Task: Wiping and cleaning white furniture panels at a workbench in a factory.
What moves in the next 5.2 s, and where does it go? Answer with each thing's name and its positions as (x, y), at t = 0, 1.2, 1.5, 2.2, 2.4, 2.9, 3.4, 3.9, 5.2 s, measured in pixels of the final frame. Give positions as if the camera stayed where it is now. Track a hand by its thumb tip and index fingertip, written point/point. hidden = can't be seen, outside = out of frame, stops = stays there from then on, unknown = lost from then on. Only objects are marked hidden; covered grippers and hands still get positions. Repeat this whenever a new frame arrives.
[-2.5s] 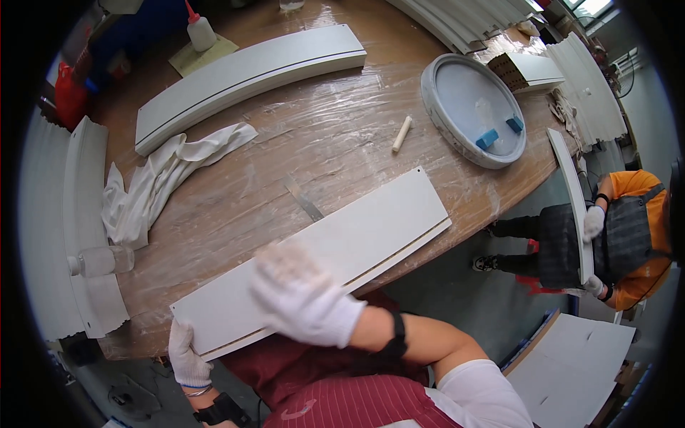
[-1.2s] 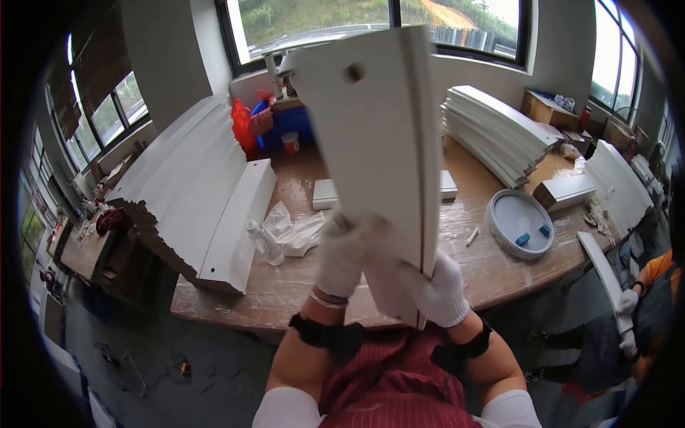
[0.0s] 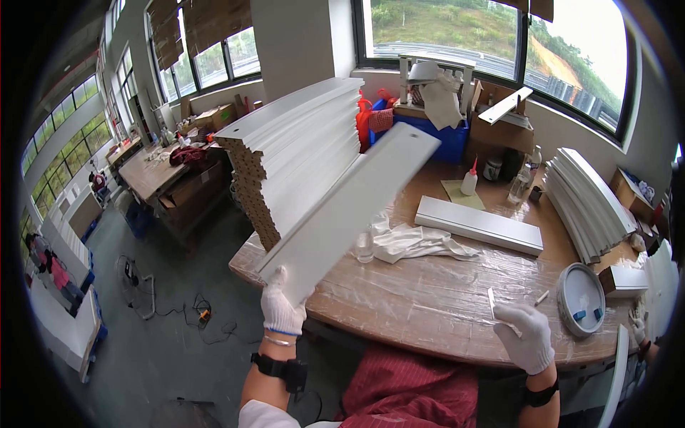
white grooved furniture panel: (345, 212) (335, 201) stops
white grooved furniture panel: (479, 221) (479, 221) (479, 221) (518, 215) (525, 218) (497, 306) (491, 334) (489, 335) (493, 322)
thin metal scraper blade: (491, 302) (487, 311) (468, 320) (463, 358) (450, 369) (481, 342) (551, 359) hidden (518, 326)
left hand: (279, 267)/(289, 262) (301, 265)/(288, 260) (423, 245)/(417, 225) (426, 228)/(422, 230) (433, 228)/(429, 229) (371, 304)/(374, 296) (375, 323)/(377, 315) (377, 322)/(377, 313) (382, 319)/(382, 308)
right hand: (497, 328)/(499, 313) (494, 319)/(500, 315) (479, 323)/(483, 320) (466, 367)/(481, 358) (464, 370)/(470, 365) (489, 347)/(499, 334) (554, 355)/(554, 357) (558, 341)/(561, 341) (517, 331)/(522, 324)

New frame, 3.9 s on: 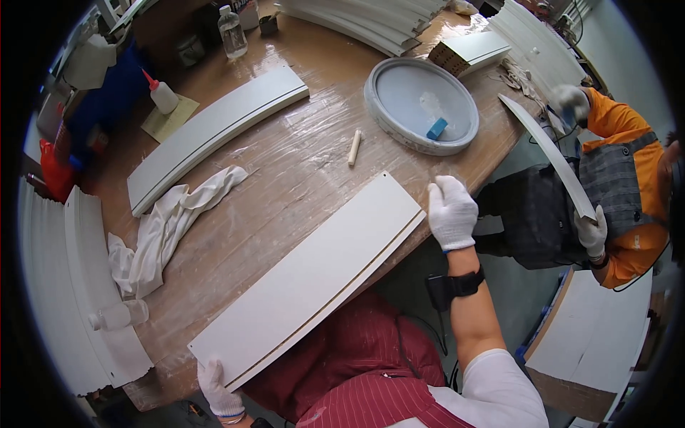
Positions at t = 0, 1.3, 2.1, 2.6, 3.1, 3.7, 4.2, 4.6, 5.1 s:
white grooved furniture panel: (316, 278) (300, 284) (282, 303) (281, 305) (281, 304) (296, 294) (284, 303) (295, 290) (315, 271)
thin metal scraper blade: hidden (355, 198) hidden hidden hidden (417, 205) (382, 237) (347, 266) (299, 305)
left hand: (213, 360)/(208, 341) (212, 355)/(204, 334) (189, 360)/(214, 325) (185, 361)/(215, 324) (182, 362)/(210, 327) (182, 359)/(207, 331) (184, 360)/(209, 327) (182, 349)/(207, 314) (237, 368)/(222, 347)
right hand: (433, 185)/(437, 181) (358, 216)/(357, 201) (240, 319)/(226, 304) (228, 356)/(212, 349) (251, 377)/(230, 368) (418, 215)/(420, 203) (271, 355)/(251, 344) (265, 352)/(250, 344) (308, 317)/(302, 300)

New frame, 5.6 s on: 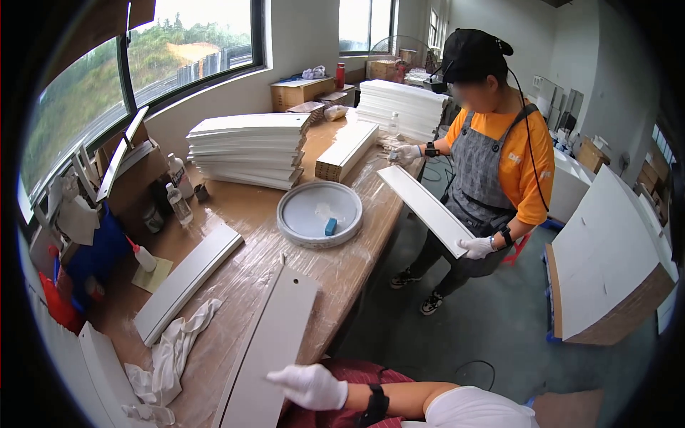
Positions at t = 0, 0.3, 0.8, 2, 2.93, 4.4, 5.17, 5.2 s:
white grooved furniture panel: (270, 348) (290, 357) (291, 362) (278, 360) (287, 356) (296, 357) (284, 334) (282, 332)
left hand: outside/(234, 427) outside outside outside outside/(229, 425) outside (239, 410)/(239, 406) (243, 402)/(242, 397)
right hand: (281, 387)/(269, 375) (293, 381)/(279, 373) (317, 322)/(309, 312) (309, 293)/(306, 287) (306, 292)/(302, 286) (309, 311)/(296, 304) (276, 385)/(258, 375) (281, 372)/(263, 361)

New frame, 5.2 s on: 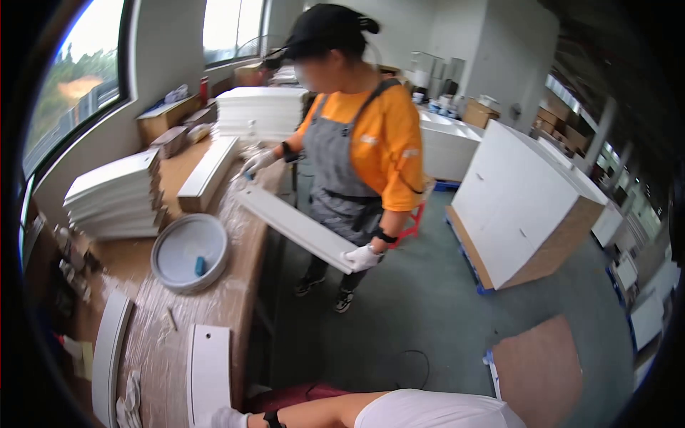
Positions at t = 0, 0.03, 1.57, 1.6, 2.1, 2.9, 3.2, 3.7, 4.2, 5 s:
white grooved furniture panel: (210, 385) (206, 384) outside outside outside (233, 420) (238, 408) (249, 417) (259, 418) outside
thin metal scraper blade: hidden hidden hidden hidden hidden (198, 307) (157, 349) stops
blue sponge block: (200, 265) (200, 265) (200, 265) (200, 265) (200, 265) (200, 265) (200, 265) (200, 265) (190, 239) (153, 317)
right hand: outside (218, 425)/(199, 420) outside outside outside (199, 315)/(196, 305) outside (205, 284)/(197, 264) (186, 246)/(189, 231) (158, 316)/(145, 303)

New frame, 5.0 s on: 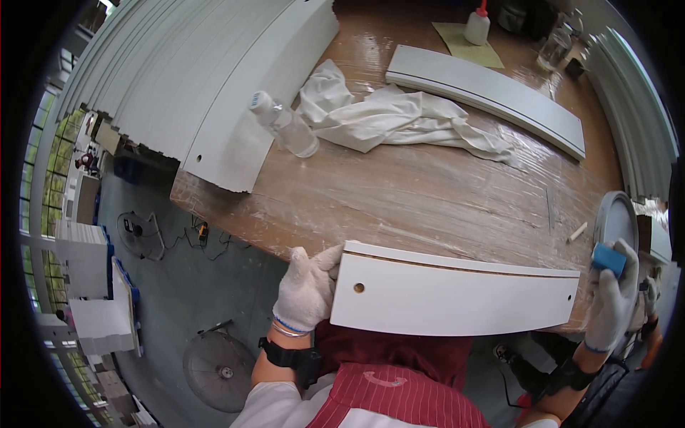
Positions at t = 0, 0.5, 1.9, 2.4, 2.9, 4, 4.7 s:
white grooved furniture panel: (460, 294) (445, 304) (460, 293) (447, 286) (429, 280) (447, 302) (438, 312)
blue sponge block: (609, 259) (409, 263) (427, 245) (591, 283) (521, 270) (516, 287) (496, 292)
left hand: (292, 246)/(361, 246) (374, 324)/(390, 249) (335, 287)/(350, 236) (314, 256)/(321, 218) (301, 235)/(308, 214) (315, 291)/(323, 235) (321, 309)/(327, 245)
right hand: (610, 273)/(620, 245) (422, 280)/(412, 225) (424, 260)/(440, 219) (585, 283)/(599, 275) (518, 277)/(522, 255) (507, 291)/(533, 274) (490, 300)/(501, 279)

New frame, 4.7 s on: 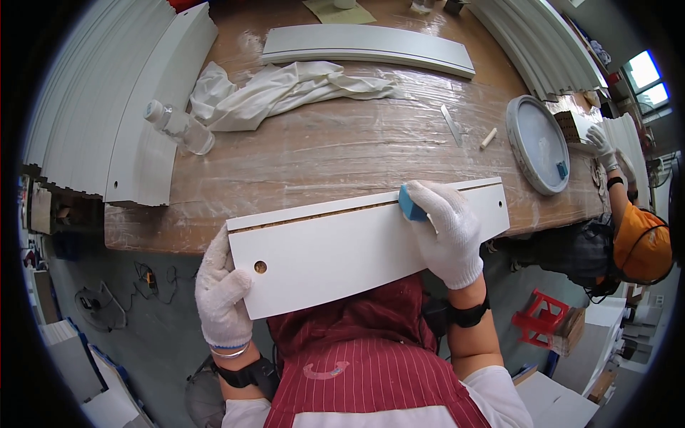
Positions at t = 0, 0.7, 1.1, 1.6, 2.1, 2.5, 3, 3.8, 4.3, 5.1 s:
white grooved furniture panel: (364, 244) (357, 248) (356, 254) (363, 250) (378, 248) (384, 240) (381, 253) (392, 281) (416, 307) (316, 267)
blue sponge block: (412, 203) (383, 210) (318, 219) (405, 203) (436, 200) (521, 233) (503, 237) (269, 407) (467, 334) (261, 410)
left hand: (246, 276)/(237, 220) (248, 278)/(244, 219) (236, 274)/(248, 217) (254, 288)/(245, 225) (239, 287)/(240, 230) (228, 273)/(237, 230) (222, 279)/(238, 232) (216, 307)/(237, 239) (317, 300)/(312, 277) (262, 324)/(245, 277)
right hand: (414, 217)/(411, 189) (389, 224)/(379, 195) (333, 231)/(316, 198) (405, 213)/(415, 182) (427, 212)/(441, 184) (515, 229)/(528, 223) (502, 236)/(512, 228) (281, 398)/(253, 395) (474, 349)/(465, 306) (278, 398)/(224, 411)

